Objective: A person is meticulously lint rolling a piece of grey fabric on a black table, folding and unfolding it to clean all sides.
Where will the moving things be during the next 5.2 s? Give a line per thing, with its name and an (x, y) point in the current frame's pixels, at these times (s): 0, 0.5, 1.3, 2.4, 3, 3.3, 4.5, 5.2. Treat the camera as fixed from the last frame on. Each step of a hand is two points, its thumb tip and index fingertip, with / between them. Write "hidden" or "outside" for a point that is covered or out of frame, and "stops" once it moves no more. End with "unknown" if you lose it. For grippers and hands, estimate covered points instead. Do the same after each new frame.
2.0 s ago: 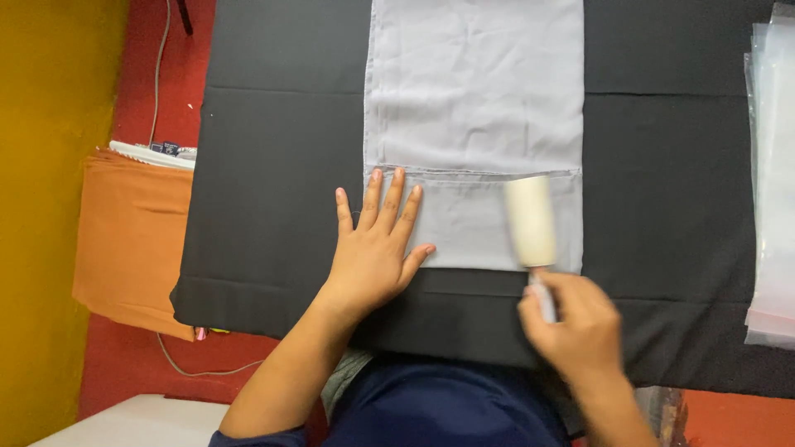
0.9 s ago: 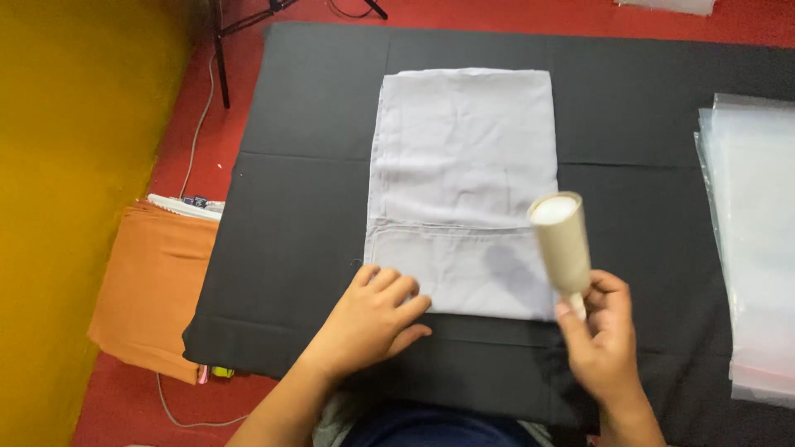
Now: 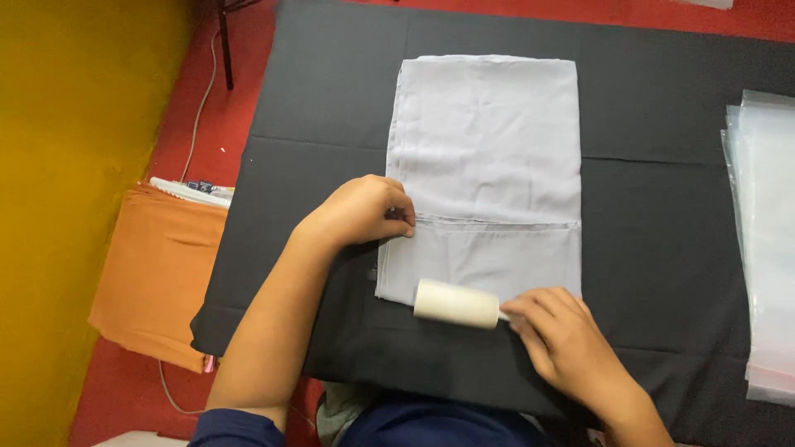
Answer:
white lint roller: (473, 308) (434, 316) (433, 286) (421, 269) (426, 266) (426, 269) (435, 270) (441, 280)
left hand: (408, 234)/(406, 231) (410, 233)/(409, 228) (410, 230)/(408, 224) (407, 230)/(410, 225) (409, 229)/(408, 224) (408, 229)/(408, 224) (382, 162)/(400, 166) (404, 247)/(401, 248)
right hand: (515, 324)/(505, 313) (482, 318)/(463, 309) (476, 295)/(464, 286) (462, 276)/(453, 272) (466, 276)/(457, 269) (464, 277)/(457, 270) (472, 270)/(464, 263) (446, 335)/(437, 310)

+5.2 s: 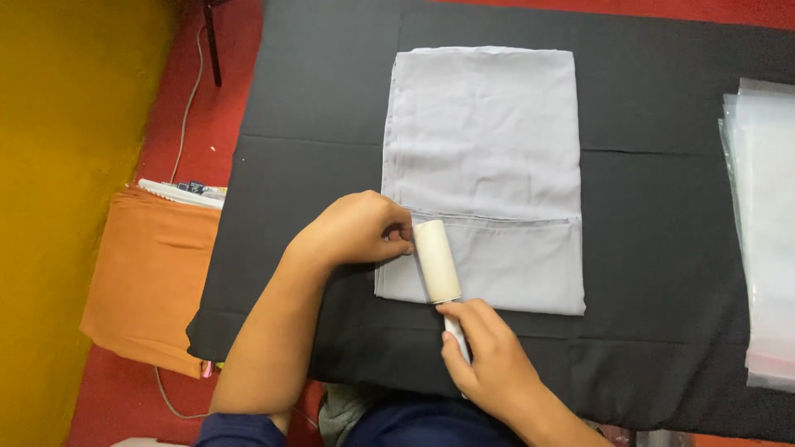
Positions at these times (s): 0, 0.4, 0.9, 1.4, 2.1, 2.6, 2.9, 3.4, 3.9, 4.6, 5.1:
white lint roller: (441, 278) (542, 259) (525, 264) (468, 279) (571, 270) (559, 283) (508, 305) (538, 289) (539, 302) (561, 251) (550, 186)
left hand: (402, 246)/(399, 247) (406, 248)/(394, 248) (411, 278)/(400, 240) (418, 268)/(400, 239) (463, 282)/(456, 230) (461, 279)/(453, 228) (463, 280)/(454, 228) (449, 314)/(456, 302) (410, 288)/(406, 302) (507, 338)/(504, 337) (546, 365)/(581, 319)
right hand: (448, 334)/(438, 309) (536, 315)/(531, 291) (523, 321)/(518, 295) (477, 333)/(467, 310) (565, 326)/(563, 301) (554, 340)/(548, 316) (515, 361)/(507, 339) (566, 323)/(563, 313) (564, 321)/(559, 310) (601, 274)/(596, 257) (585, 202)/(582, 190)

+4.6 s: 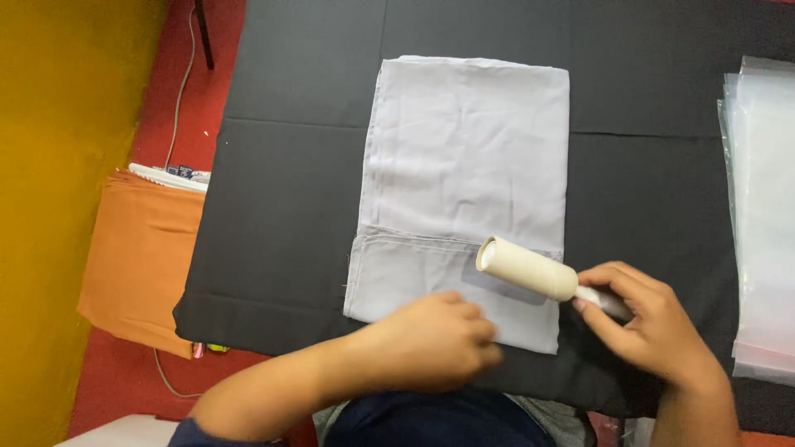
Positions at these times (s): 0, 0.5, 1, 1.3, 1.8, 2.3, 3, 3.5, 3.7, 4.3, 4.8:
white lint roller: (543, 276) (541, 204) (539, 263) (557, 177) (479, 216) (443, 247) (430, 260) (425, 184) (416, 246) (421, 241) (434, 128)
left hand: (477, 363)/(475, 361) (516, 387)/(557, 343) stops
right hand: (580, 304)/(577, 286) (575, 224)/(573, 212) (580, 278)/(574, 262) (589, 209)/(589, 195) (520, 229)/(511, 227) (477, 254)/(472, 243) (468, 264)/(459, 256) (463, 202)/(457, 187) (452, 251)/(444, 241) (457, 251)/(450, 238) (468, 159)/(466, 142)

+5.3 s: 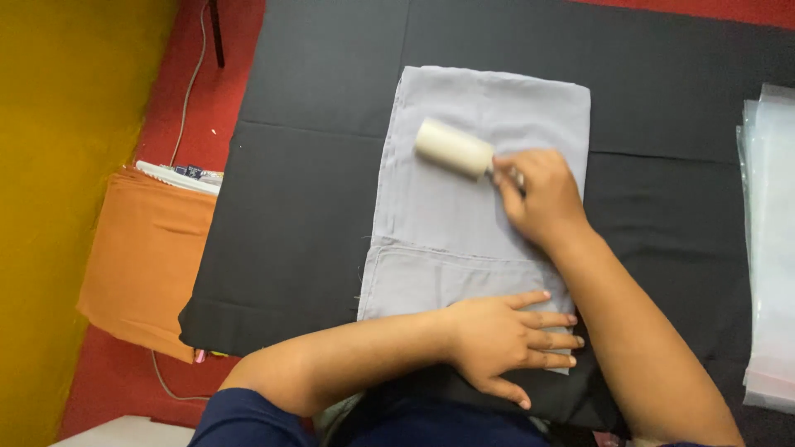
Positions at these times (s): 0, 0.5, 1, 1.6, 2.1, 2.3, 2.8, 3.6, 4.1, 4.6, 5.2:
white lint roller: (466, 154) (486, 249) (518, 234) (571, 146) (581, 169) (584, 170) (566, 356) (583, 373) (705, 412) (628, 166) (615, 187)
folded light grey fabric: (478, 210) (478, 210) (478, 210) (478, 210) (478, 210) (478, 210) (478, 210) (480, 205) (477, 241) (483, 200) (478, 203)
left hand: (526, 408)/(572, 363) (525, 405)/(572, 360) (525, 406)/(571, 361) (524, 405)/(571, 362) (524, 404)/(571, 362) (522, 402)/(569, 363) (460, 381)/(468, 343) (376, 320)/(370, 327) (370, 353)/(377, 353) (402, 213)/(395, 168) (405, 212)/(408, 185)
right hand: (500, 178)/(496, 164) (524, 261)/(518, 253) (557, 253)/(553, 240) (599, 181)/(601, 167) (612, 199)/(612, 187) (610, 209)/(613, 193) (557, 367)/(565, 364) (580, 364)/(572, 356) (618, 372)/(664, 395) (573, 221)/(582, 219) (585, 236)/(606, 242)

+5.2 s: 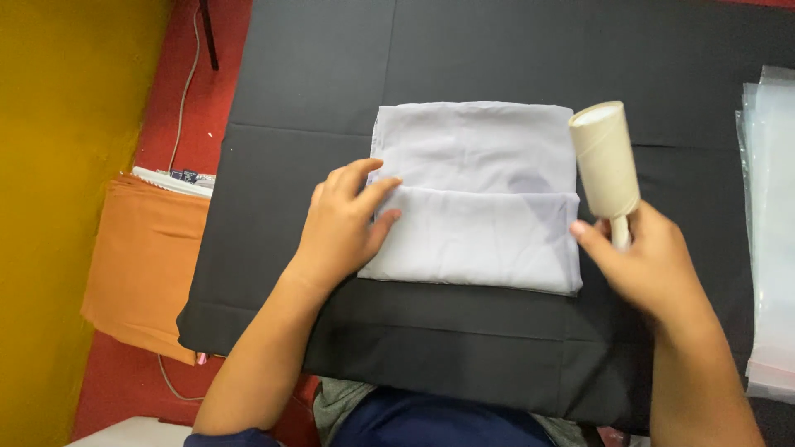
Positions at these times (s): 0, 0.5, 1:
white lint roller: (609, 178) (461, 262) (553, 247)
left hand: (394, 211)/(396, 183) (435, 255)/(429, 201) (435, 256)/(427, 201)
right hand: (580, 229)/(601, 235) (486, 322)/(489, 284) (546, 305)/(557, 286)

